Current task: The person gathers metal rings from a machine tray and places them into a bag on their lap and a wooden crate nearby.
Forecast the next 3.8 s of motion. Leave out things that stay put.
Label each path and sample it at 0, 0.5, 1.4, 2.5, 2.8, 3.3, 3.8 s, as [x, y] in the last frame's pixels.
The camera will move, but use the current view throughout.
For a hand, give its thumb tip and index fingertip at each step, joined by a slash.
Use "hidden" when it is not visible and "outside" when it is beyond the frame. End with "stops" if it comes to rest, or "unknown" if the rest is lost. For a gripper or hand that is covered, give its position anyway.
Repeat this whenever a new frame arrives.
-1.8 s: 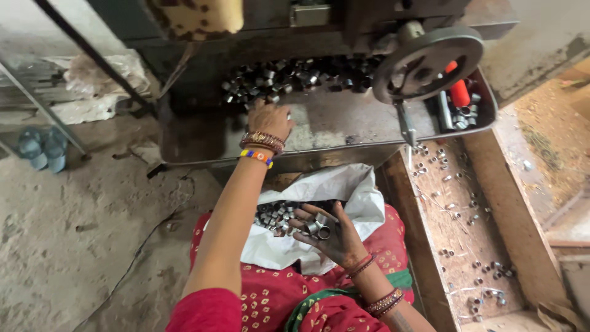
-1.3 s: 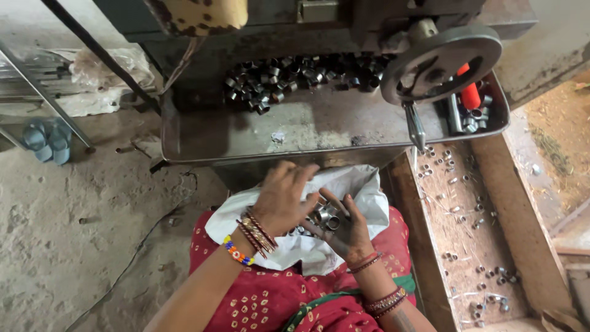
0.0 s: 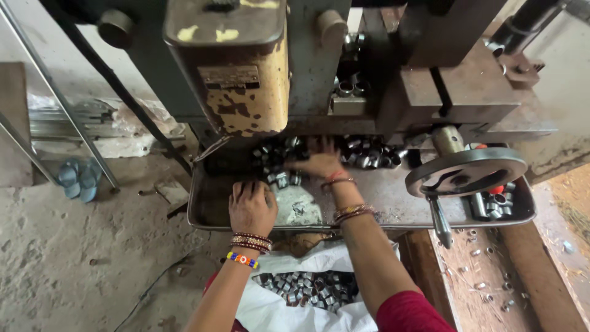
handful of metal rings: hidden [311, 188] [325, 272] [390, 302] [395, 303] [387, 305] [361, 308]
shiny metal ring: hidden hidden hidden outside outside outside [313, 321]
left hand: [266, 189]/[263, 190] [259, 188]/[258, 189] [306, 261]/[324, 259] [319, 295]/[316, 267] outside outside [304, 313]/[316, 300]
right hand: [286, 163]/[304, 134] [310, 174]/[313, 164] [335, 270]/[340, 259] [411, 287]/[399, 292] [419, 286]/[404, 292] [406, 293]/[392, 295] [379, 288]/[360, 293]

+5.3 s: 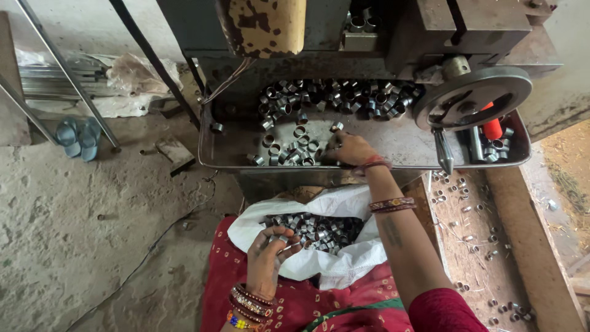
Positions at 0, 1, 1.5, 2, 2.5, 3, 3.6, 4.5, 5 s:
handful of metal rings: [332, 152] [330, 242] [341, 242] [356, 234] hidden hidden hidden hidden hidden
handful of metal rings: hidden hidden hidden hidden hidden hidden hidden [312, 157] [347, 154]
left hand: [281, 242]/[283, 231] [308, 226]/[324, 226] [309, 230]/[324, 226] [304, 233]/[311, 233] [290, 229]/[295, 225] [311, 239]/[306, 227] [322, 252]/[313, 234] [319, 249]/[309, 239] [309, 241]/[311, 240]
right hand: [322, 157]/[335, 146] [338, 242]/[338, 234] [352, 224]/[340, 214] [361, 214]/[347, 218] [348, 209]/[348, 199] [343, 216]/[337, 205] [320, 228]/[318, 209] [304, 158]/[311, 149] [340, 143]/[345, 136]

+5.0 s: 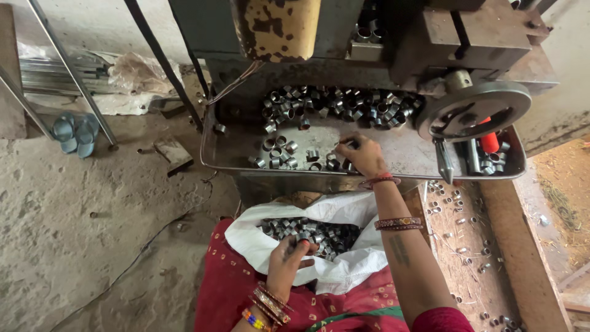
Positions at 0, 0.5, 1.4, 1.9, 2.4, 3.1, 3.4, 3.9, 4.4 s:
handful of metal rings: [345, 159] [344, 224] [341, 241] hidden hidden hidden hidden hidden hidden
shiny metal ring: [302, 238] [301, 235] [301, 243] [287, 246] [286, 250] [291, 248] [296, 249] [323, 232] hidden
handful of metal rings: hidden hidden hidden [279, 152] [267, 152] [337, 148] [371, 155] [344, 231] [329, 241]
left hand: [307, 243]/[308, 242] [296, 234]/[307, 227] [298, 243]/[304, 231] [285, 249]/[288, 231] [282, 252]/[285, 239] [287, 247]/[296, 238] [292, 249]/[302, 240] [321, 237]/[327, 216] [311, 248]/[311, 244]
right hand: [338, 148]/[343, 142] [353, 209]/[338, 208] [348, 233]/[335, 230] [343, 159]/[352, 147] [258, 165]/[273, 141] [336, 139]/[340, 134] [384, 142]/[373, 137] [357, 219]/[338, 213] [323, 244]/[327, 239]

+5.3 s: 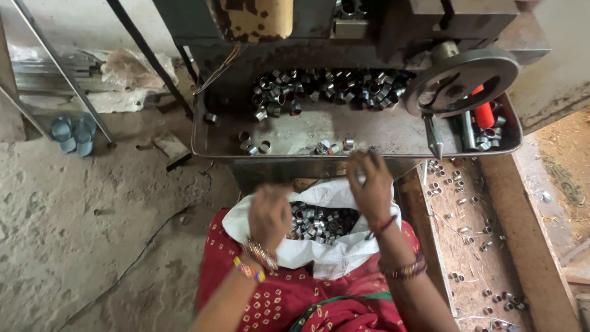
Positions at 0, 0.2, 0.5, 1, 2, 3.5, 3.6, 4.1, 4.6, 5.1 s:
handful of metal rings: hidden hidden [324, 150] [317, 149] [280, 148] [294, 228] [280, 226] [278, 234] [297, 223] [296, 249]
left hand: [285, 201]/[288, 191] [245, 131]/[237, 119] [231, 136]/[217, 131] [277, 159]/[248, 149] [270, 155]/[265, 138] [286, 216]/[296, 221] [275, 218]/[286, 222] [265, 219]/[282, 226] [283, 204]/[304, 211] [292, 232]/[303, 233]
right hand: [350, 166]/[353, 157] [337, 142]/[345, 132] [323, 152]/[328, 138] [320, 150]/[320, 135] [281, 131]/[281, 134] [341, 198]/[342, 186] [348, 176]/[349, 167] [311, 151]/[312, 145] [302, 194]/[293, 181] [302, 111]/[324, 80]

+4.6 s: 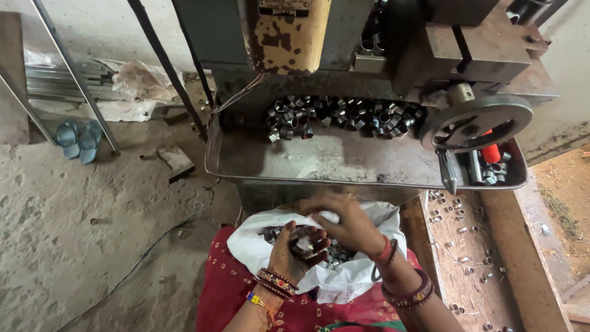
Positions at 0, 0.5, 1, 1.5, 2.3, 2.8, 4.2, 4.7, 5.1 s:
handful of metal rings: [305, 243] [300, 269] [308, 265] [310, 265] [309, 253] [309, 259] stops
handful of metal rings: hidden [348, 114] [326, 155] [354, 231] [351, 258] [347, 264] [470, 235] hidden hidden
left hand: [292, 223]/[313, 232] [296, 250]/[308, 252] [305, 245]/[317, 251] [311, 238]/[324, 239] [321, 258]/[318, 242] [324, 260]/[324, 256] [302, 239]/[313, 247] [298, 238]/[310, 246] [297, 240]/[307, 250]
right hand: [314, 216]/[306, 202] [314, 130]/[337, 102] [323, 157]/[330, 136] [351, 223]/[345, 224] [345, 246]/[337, 251] [342, 258]/[333, 256] [485, 224]/[476, 217] outside [533, 88]/[533, 82]

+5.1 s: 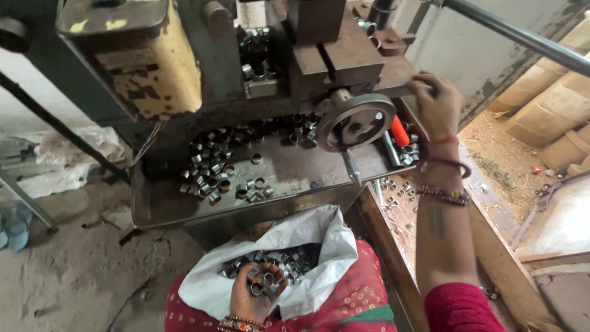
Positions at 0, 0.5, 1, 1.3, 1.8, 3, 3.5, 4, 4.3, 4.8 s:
handful of metal rings: [263, 281] [251, 276] [258, 271] [264, 273] hidden hidden hidden hidden hidden hidden
handful of metal rings: hidden hidden [325, 139] [327, 149] [331, 189] [264, 173] [272, 174] [293, 237] [286, 265] [297, 266]
left hand: [250, 263]/[263, 271] [237, 260]/[254, 260] [239, 259]/[255, 255] [246, 261]/[261, 259] [242, 232]/[235, 221] [262, 178]/[250, 164] [239, 170]/[261, 172] [258, 237]/[280, 238] [270, 254]/[284, 253] [295, 267]/[298, 265]
right hand: [415, 82]/[415, 78] [309, 155]/[316, 132] [317, 154]/[317, 140] [313, 145]/[320, 142] [344, 169]/[331, 172] [274, 148]/[263, 161] [298, 156]/[292, 152] [318, 210]/[309, 205] [293, 270]/[296, 249] [295, 284]/[300, 266]

